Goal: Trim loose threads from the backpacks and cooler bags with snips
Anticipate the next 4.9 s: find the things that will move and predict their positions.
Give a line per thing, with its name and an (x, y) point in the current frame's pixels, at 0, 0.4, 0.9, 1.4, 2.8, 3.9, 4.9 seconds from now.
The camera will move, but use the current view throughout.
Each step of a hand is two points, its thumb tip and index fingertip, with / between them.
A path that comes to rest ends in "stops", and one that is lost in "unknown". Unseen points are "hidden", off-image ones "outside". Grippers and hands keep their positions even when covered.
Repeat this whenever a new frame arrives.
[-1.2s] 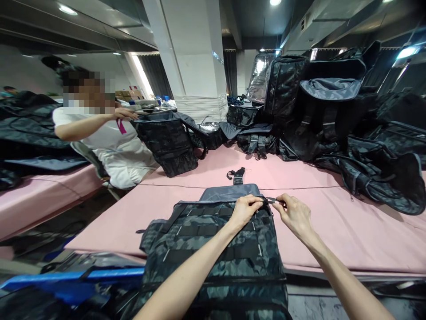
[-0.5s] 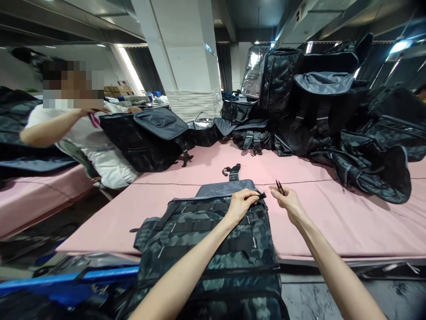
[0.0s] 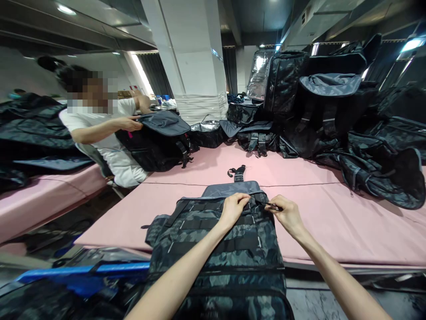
black thread snips: (274, 208) (265, 216) (288, 210) (282, 209) (298, 201) (286, 212) (291, 209)
left hand: (247, 198)/(251, 198) (245, 192)/(251, 193) (265, 210)/(267, 214) (261, 208)/(265, 210) (267, 218)/(267, 213) (255, 219)/(255, 215) (249, 213)/(246, 206)
right hand: (268, 206)/(267, 208) (261, 215)/(259, 218) (281, 210)/(280, 213) (278, 211)/(278, 204) (295, 198)/(290, 198) (286, 214)/(285, 211) (286, 211)/(284, 209)

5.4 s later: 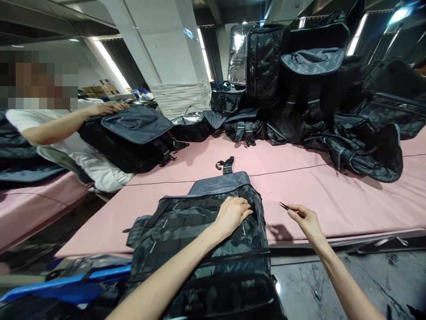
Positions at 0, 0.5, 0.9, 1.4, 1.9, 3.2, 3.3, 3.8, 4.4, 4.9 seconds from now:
black thread snips: (289, 208) (280, 197) (176, 214) (152, 198) (160, 186) (172, 175) (177, 169) (140, 193) (152, 202) (155, 204)
dark camouflage backpack: (203, 252) (212, 252) (207, 248) (191, 237) (182, 234) (180, 233) (177, 233) (167, 246) (178, 238) (177, 239)
left hand: (247, 208)/(248, 209) (137, 223)/(143, 218) (134, 229)/(144, 222) (135, 223)/(143, 222) (149, 198)/(154, 195) (150, 200)/(155, 197) (145, 200)/(149, 199) (123, 210)/(133, 203) (130, 221)/(136, 222) (132, 213)/(141, 215)
right hand: (286, 210)/(285, 208) (274, 201)/(274, 196) (171, 224)/(172, 212) (143, 204)/(150, 206) (147, 193)/(160, 192) (166, 170)/(173, 174) (169, 167)/(174, 173) (121, 208)/(143, 206) (142, 210)/(156, 211) (143, 210)/(154, 211)

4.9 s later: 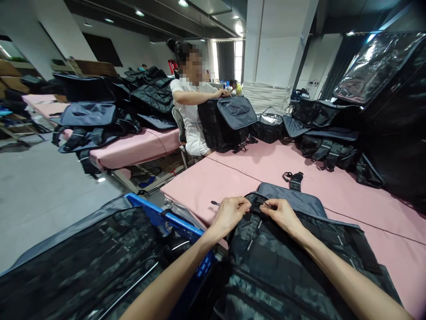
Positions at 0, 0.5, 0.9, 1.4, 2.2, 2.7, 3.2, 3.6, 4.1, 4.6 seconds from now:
black thread snips: (269, 206) (267, 210) (276, 201) (266, 211) (264, 211) (249, 214) (252, 213) (245, 214) (262, 214) (257, 215)
left hand: (250, 204)/(251, 209) (247, 204)/(248, 207) (236, 200)/(235, 206) (241, 209)/(240, 215) (243, 219)/(247, 216) (241, 220)/(243, 217) stops
right hand: (260, 207)/(263, 212) (261, 211)/(263, 210) (268, 204)/(268, 207) (260, 211)/(261, 212) (258, 213)/(263, 216) (255, 214)/(246, 213) (248, 215)/(246, 216) (249, 217)/(247, 220) (257, 218)/(257, 211) (258, 218)/(256, 215)

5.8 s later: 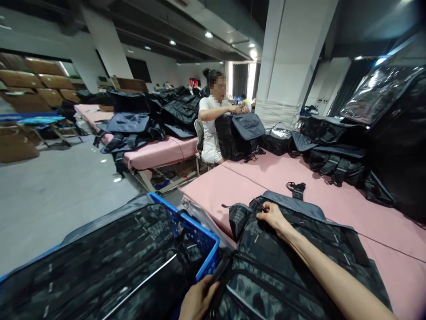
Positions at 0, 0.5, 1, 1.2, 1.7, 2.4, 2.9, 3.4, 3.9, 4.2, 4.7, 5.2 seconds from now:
black thread snips: (265, 209) outside outside outside (417, 262) (390, 249) outside outside (394, 269) (396, 266) outside outside
dark camouflage backpack: (296, 268) (320, 226) (318, 244) (317, 243) (314, 237) (307, 235) (307, 236) (323, 247) (318, 243) (318, 243) (311, 246) (297, 241)
right hand: (258, 213)/(264, 211) (421, 308)/outside outside/(408, 261) outside/(397, 263) (420, 269)/(417, 254) (416, 262)/(403, 258) (406, 248)/(399, 256) (423, 277)/(416, 262) (403, 265)/(396, 267) (414, 264)/(401, 265) (411, 277)/(417, 297) outside/(415, 279)

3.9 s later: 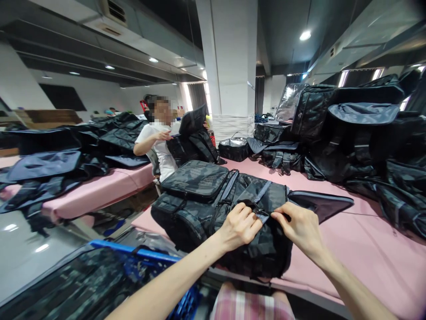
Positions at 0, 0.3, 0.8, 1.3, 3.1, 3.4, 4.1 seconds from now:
black thread snips: (274, 216) (275, 214) (296, 220) (303, 214) (276, 195) (280, 197) (286, 200)
dark camouflage backpack: (224, 217) (225, 216) (226, 222) (225, 224) (224, 224) stops
left hand: (259, 219)/(254, 225) (258, 218)/(254, 225) (261, 173)/(268, 168) (262, 185)/(259, 187) unknown
right hand: (276, 211)/(277, 215) (280, 208)/(280, 212) (281, 217)/(291, 228) (290, 213)/(290, 218) (280, 194)/(280, 194) (284, 198)/(283, 198) (288, 200)/(287, 201)

